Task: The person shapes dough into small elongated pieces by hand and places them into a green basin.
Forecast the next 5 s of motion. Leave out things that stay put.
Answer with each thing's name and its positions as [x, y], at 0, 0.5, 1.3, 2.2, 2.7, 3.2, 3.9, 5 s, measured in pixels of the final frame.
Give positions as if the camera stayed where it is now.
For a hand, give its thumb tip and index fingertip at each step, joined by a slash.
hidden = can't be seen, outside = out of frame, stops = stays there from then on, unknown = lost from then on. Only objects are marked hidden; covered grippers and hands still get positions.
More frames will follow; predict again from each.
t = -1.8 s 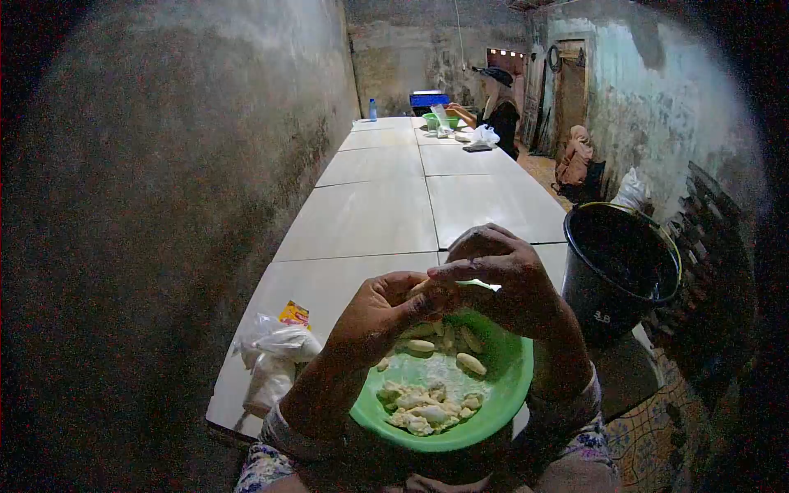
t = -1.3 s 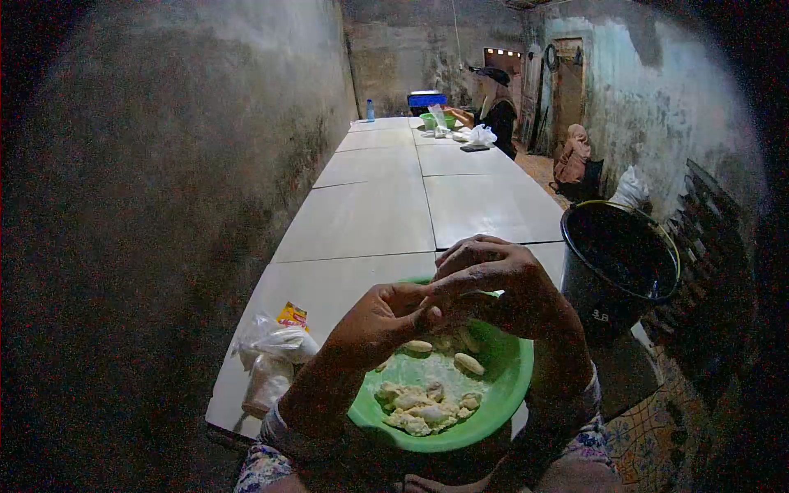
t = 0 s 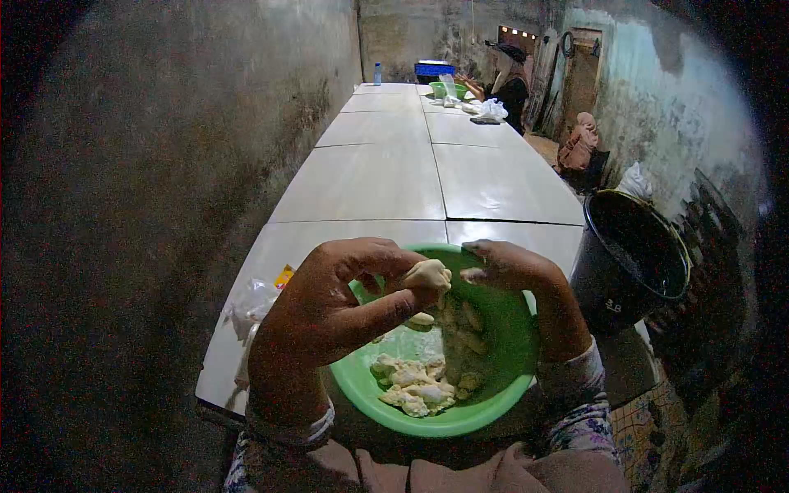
small pale dough piece: [427, 277] [425, 271] [439, 268] [441, 272] [466, 269] [406, 313] [340, 239] hidden
left hand: [427, 301]/[428, 272] [423, 290]/[421, 273] [431, 290]/[442, 270] [450, 292]/[449, 273] [349, 259]/[446, 239] [375, 248]/[411, 216] [297, 194]/[324, 170] [381, 318]/[440, 217]
right hand: [464, 272]/[462, 240] [456, 268]/[451, 245] [454, 262]/[449, 246] [451, 294]/[441, 245] [460, 300]/[450, 227] [445, 393]/[417, 235] [525, 298]/[529, 188] [624, 305]/[498, 149]

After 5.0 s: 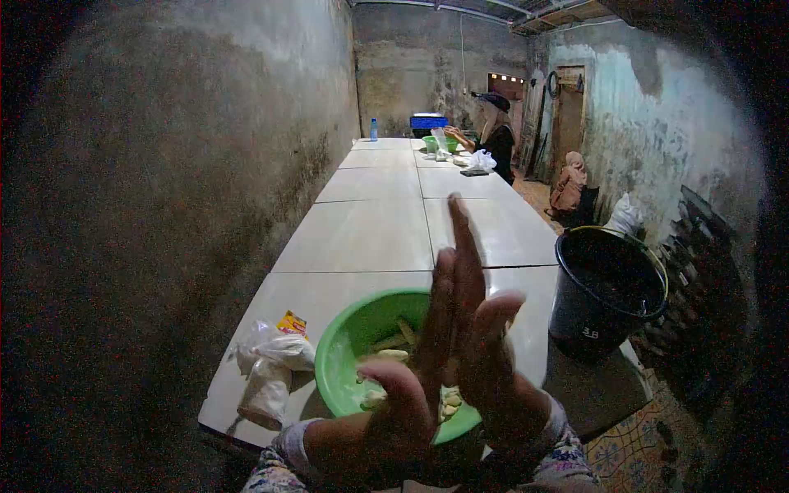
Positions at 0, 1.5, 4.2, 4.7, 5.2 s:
small pale dough piece: hidden [418, 350] [459, 360] [438, 342] hidden
left hand: [374, 324]/[418, 261] [316, 314]/[377, 234] [348, 350]/[402, 247] [392, 323]/[403, 241] [361, 314]/[423, 239]
right hand: [542, 304]/[457, 209] [408, 328]/[423, 223] [414, 336]/[434, 206] [418, 310]/[428, 218] [363, 381]/[423, 249]

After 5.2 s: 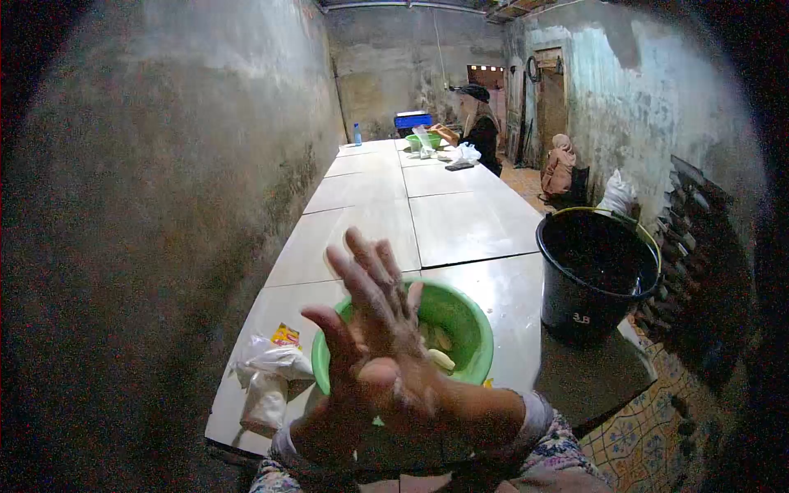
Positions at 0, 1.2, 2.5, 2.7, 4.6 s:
small pale dough piece: hidden hidden [404, 305] [395, 300] [377, 288]
left hand: [317, 322]/[377, 244] [314, 302]/[398, 252] [358, 274]/[404, 260] [374, 276]/[389, 256] [394, 295]/[404, 279]
right hand: [322, 384]/[364, 255] [374, 293]/[390, 207] [450, 219]/[455, 176] [427, 274]/[424, 221] [376, 301]/[365, 273]

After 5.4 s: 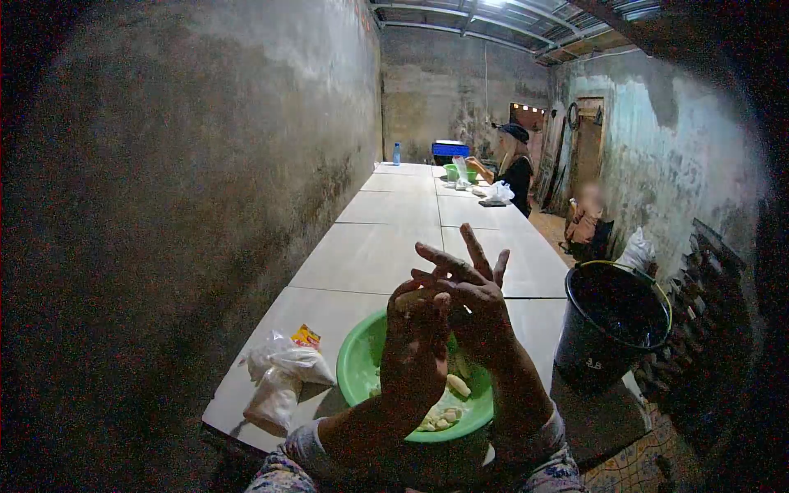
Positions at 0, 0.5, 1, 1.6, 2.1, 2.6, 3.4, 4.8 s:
small pale dough piece: [419, 299] hidden hidden hidden [446, 305] hidden hidden [445, 296]
left hand: [428, 310]/[440, 290] [437, 326]/[426, 286] [434, 327]/[420, 291] [450, 315]/[437, 272] [451, 304]/[454, 267] [348, 293]/[399, 253] [375, 293]/[407, 274] [435, 315]/[440, 289]
right hand: [423, 301]/[417, 267] [430, 301]/[418, 265] [427, 303]/[415, 267] [430, 304]/[418, 268] [494, 263]/[451, 238] [401, 332]/[400, 260] [408, 312]/[409, 250] [462, 288]/[458, 283]

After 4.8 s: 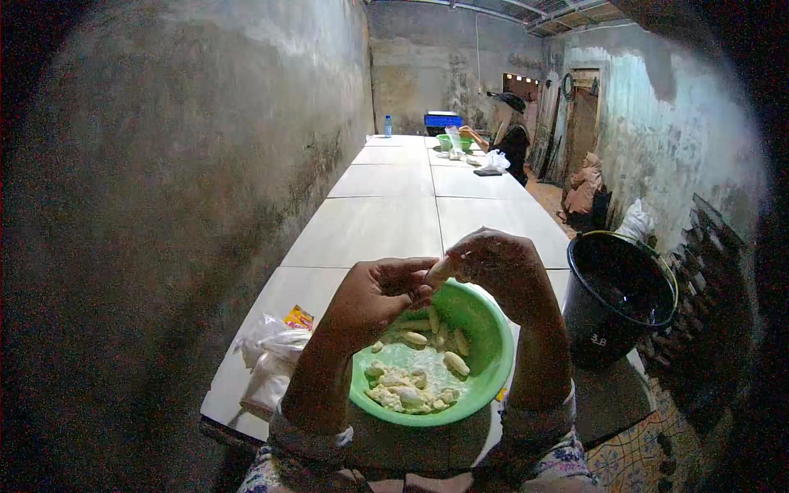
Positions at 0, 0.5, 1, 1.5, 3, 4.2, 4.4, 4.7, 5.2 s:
small pale dough piece: [440, 270] [440, 264] [431, 255] [430, 262] [425, 252] [430, 257] [429, 258] [432, 257] [423, 249]
left hand: [429, 291]/[434, 262] [429, 275]/[427, 257] [424, 265]/[418, 245] [431, 272]/[424, 252] [420, 260]/[416, 233] [419, 269]/[429, 244] [414, 267]/[421, 238] [412, 265]/[416, 245] [406, 258]/[411, 244]
right hand: [459, 260]/[454, 255] [453, 258]/[448, 245] [449, 257]/[441, 244] [446, 256]/[439, 238] [438, 251]/[432, 235] [451, 253]/[443, 240] [445, 259]/[437, 240] [443, 259]/[435, 239] [433, 251]/[430, 238]

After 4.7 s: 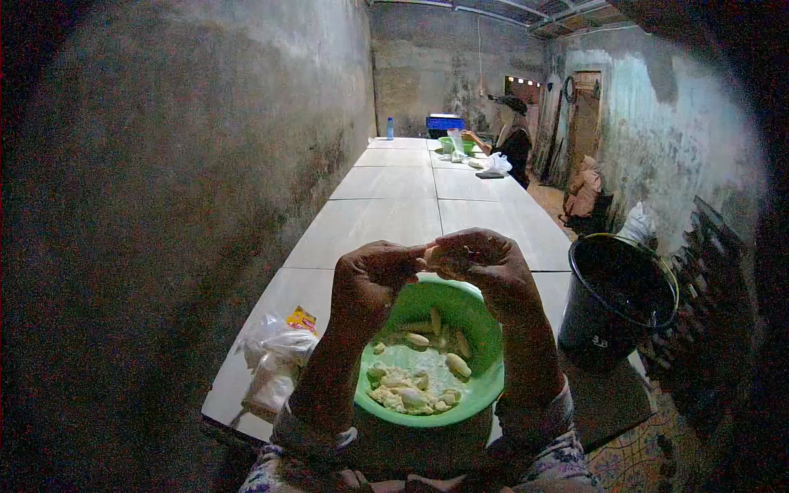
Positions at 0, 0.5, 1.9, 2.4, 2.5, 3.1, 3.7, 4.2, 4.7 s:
small pale dough piece: [438, 258] [429, 249] [430, 259] [434, 260] [431, 257] [421, 264] [411, 262] [402, 261] [419, 260]
left hand: [418, 266]/[421, 245] [411, 259]/[416, 245] [432, 273]/[427, 248] [428, 264]/[420, 243] [420, 267]/[415, 245] [422, 268]/[418, 256] [424, 268]/[420, 265] [408, 249]/[415, 250] [423, 270]/[419, 251]
right hand: [450, 260]/[441, 239] [439, 251]/[435, 238] [436, 258]/[431, 246] [433, 268]/[431, 238] [430, 267]/[427, 243] [434, 269]/[429, 257] [434, 284]/[432, 266] [433, 281]/[429, 259] [438, 275]/[441, 255]

